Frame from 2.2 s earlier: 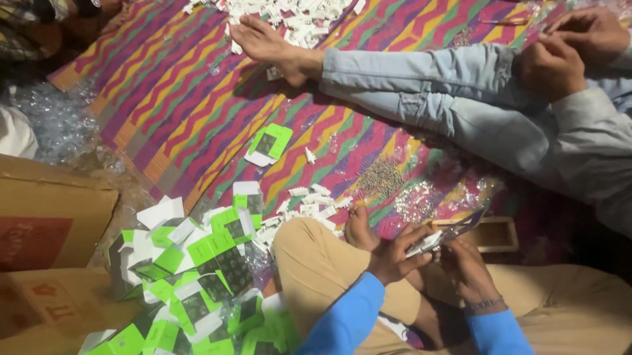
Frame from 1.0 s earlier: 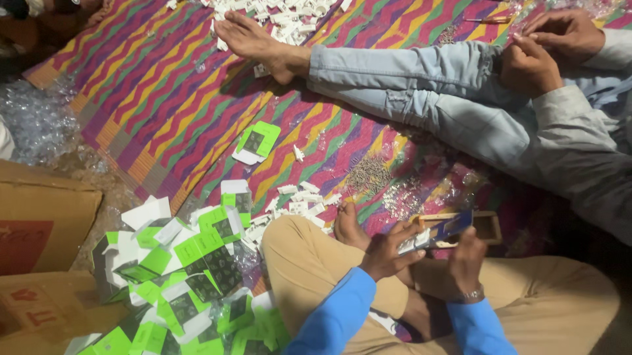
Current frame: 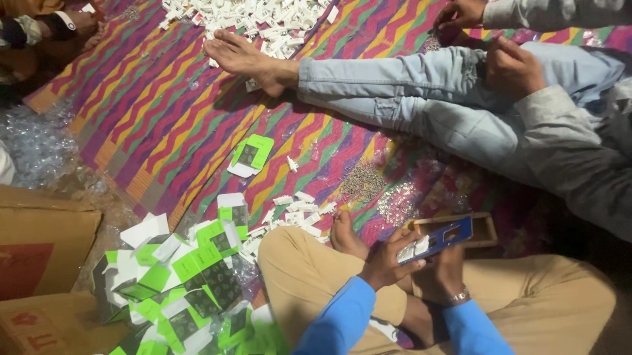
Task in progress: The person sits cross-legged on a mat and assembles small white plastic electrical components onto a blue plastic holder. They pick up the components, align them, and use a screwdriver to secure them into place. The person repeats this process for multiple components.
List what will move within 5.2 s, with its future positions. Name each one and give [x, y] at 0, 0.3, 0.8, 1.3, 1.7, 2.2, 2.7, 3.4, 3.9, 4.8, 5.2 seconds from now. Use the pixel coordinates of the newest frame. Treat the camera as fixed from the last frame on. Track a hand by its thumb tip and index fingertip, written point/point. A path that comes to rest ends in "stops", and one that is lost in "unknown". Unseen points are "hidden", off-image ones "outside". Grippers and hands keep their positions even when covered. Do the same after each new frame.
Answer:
blue plastic holder plate with white switch and socket: [433, 241] [436, 240] [429, 238] [428, 233] [427, 232] [424, 232] [428, 234] [428, 228] [429, 235] [430, 239] [336, 178]
left hand: [423, 262]/[421, 236] [427, 262]/[423, 237] [426, 256]/[421, 233] [402, 242]/[420, 247] [402, 238]/[422, 242] [399, 237]/[421, 246] [402, 239]/[422, 244] [404, 233]/[427, 237] [396, 235]/[426, 244] [395, 235]/[426, 245] [328, 209]/[327, 197]
right hand: [424, 248]/[419, 240] [416, 258]/[422, 243] [423, 251]/[422, 241] [435, 248]/[437, 239] [433, 249]/[430, 240] [431, 250]/[426, 243] [434, 249]/[428, 246] [429, 243]/[421, 228] [425, 256]/[422, 232] [432, 254]/[430, 244] [465, 214]/[445, 210]

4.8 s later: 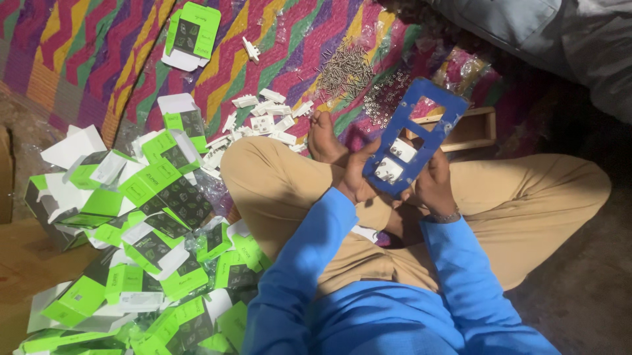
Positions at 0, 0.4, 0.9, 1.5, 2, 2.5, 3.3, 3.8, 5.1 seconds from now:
blue plastic holder plate with white switch and socket: [415, 138] [297, 60] [334, 61] [339, 71] [346, 66] [345, 74] [369, 92] [382, 102] [386, 114]
left hand: [375, 137]/[411, 147] [288, 107]/[288, 89] [340, 98]/[321, 71] [342, 108]/[304, 74] [344, 99]/[311, 73] [346, 110]/[310, 74] [366, 126]/[340, 86] [372, 132]/[350, 94] [382, 147]/[373, 102]
right hand: [414, 156]/[413, 143] [464, 106]/[438, 101] outside [522, 179]/[488, 166] [330, 69]/[331, 69] [345, 61]/[342, 66] [388, 186]/[389, 186] [436, 143]/[434, 137] [409, 90]/[410, 80]

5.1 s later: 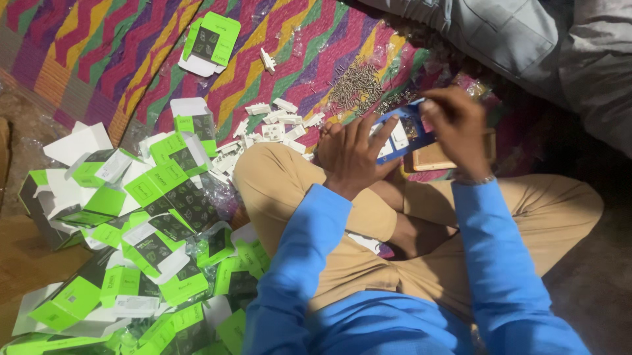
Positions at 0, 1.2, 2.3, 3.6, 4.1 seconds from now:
blue plastic holder plate with white switch and socket: [405, 129] [356, 101] [394, 119] [397, 119] [400, 118]
left hand: [398, 159]/[394, 118] [345, 117]/[354, 114] [373, 126]/[392, 123] [370, 129]/[398, 132] [372, 129]/[398, 132]
right hand: [426, 109]/[427, 101] [382, 134]/[387, 129] [413, 129]/[407, 131] [409, 135]/[410, 131] [411, 136]/[412, 128]

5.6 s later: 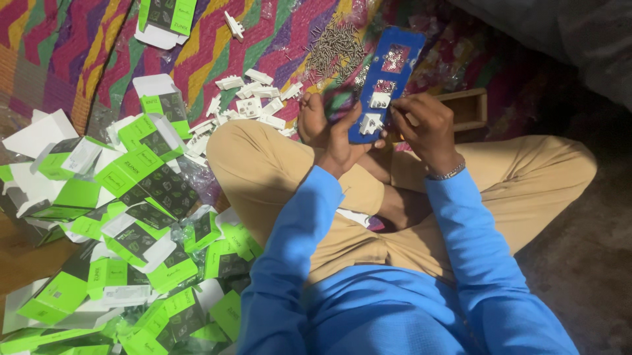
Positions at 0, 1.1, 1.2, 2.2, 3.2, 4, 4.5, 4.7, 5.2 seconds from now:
blue plastic holder plate with white switch and socket: [385, 87] [384, 85] [384, 85] [378, 83] [341, 59] [362, 79] [364, 80] [365, 76] [336, 61]
left hand: [356, 104]/[379, 103] [354, 102]/[380, 101] [354, 102]/[380, 101] [345, 100]/[378, 95] [341, 95]/[326, 72] [360, 114]/[351, 92] [361, 110]/[358, 94] [362, 110]/[359, 91] [341, 90]/[323, 68]
right hand: [395, 109]/[395, 101] [392, 105]/[395, 100] [390, 107]/[397, 105] [422, 120]/[401, 89] [318, 66]/[317, 55] [365, 101]/[369, 100] [365, 102]/[371, 100] [389, 102]/[394, 94] [354, 101]/[359, 102]

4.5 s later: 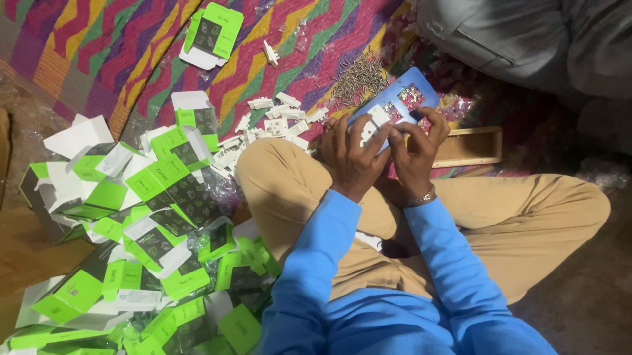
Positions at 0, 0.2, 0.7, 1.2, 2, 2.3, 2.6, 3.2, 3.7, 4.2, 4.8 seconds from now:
blue plastic holder plate with white switch and socket: [392, 111] [394, 108] [366, 93] [394, 109] [431, 133] [450, 155] [444, 152] [435, 152] stops
left hand: [387, 139]/[387, 124] [389, 138]/[388, 121] [369, 119]/[352, 97] [380, 127]/[378, 109] [407, 148]/[410, 135] [421, 164]/[428, 151] [417, 162]/[422, 147] [416, 157]/[411, 145] stops
right hand: [391, 131]/[396, 130] [414, 133]/[419, 126] [378, 129]/[382, 131] [384, 129]/[386, 120] [462, 125]/[464, 118] [504, 133]/[494, 136] [494, 127]/[483, 133] [490, 124]/[482, 126] [484, 122]/[476, 126] stops

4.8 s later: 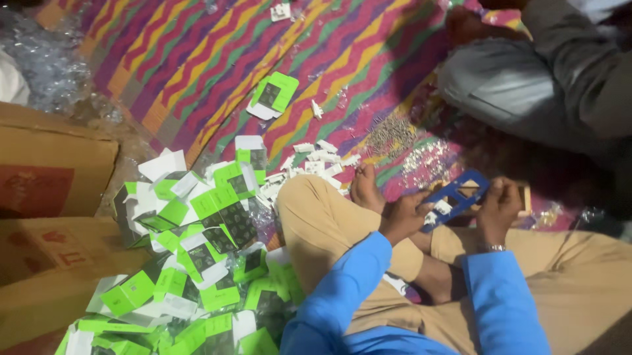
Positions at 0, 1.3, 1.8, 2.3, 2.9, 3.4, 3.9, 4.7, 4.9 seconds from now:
right hand: [497, 176]/[490, 180] [501, 182]/[493, 186] [502, 182]/[494, 185] [459, 206]/[461, 197] [434, 202]/[438, 195] [438, 204]/[440, 196] [438, 201]/[443, 198] [444, 199]/[449, 195] [450, 200]/[459, 187]

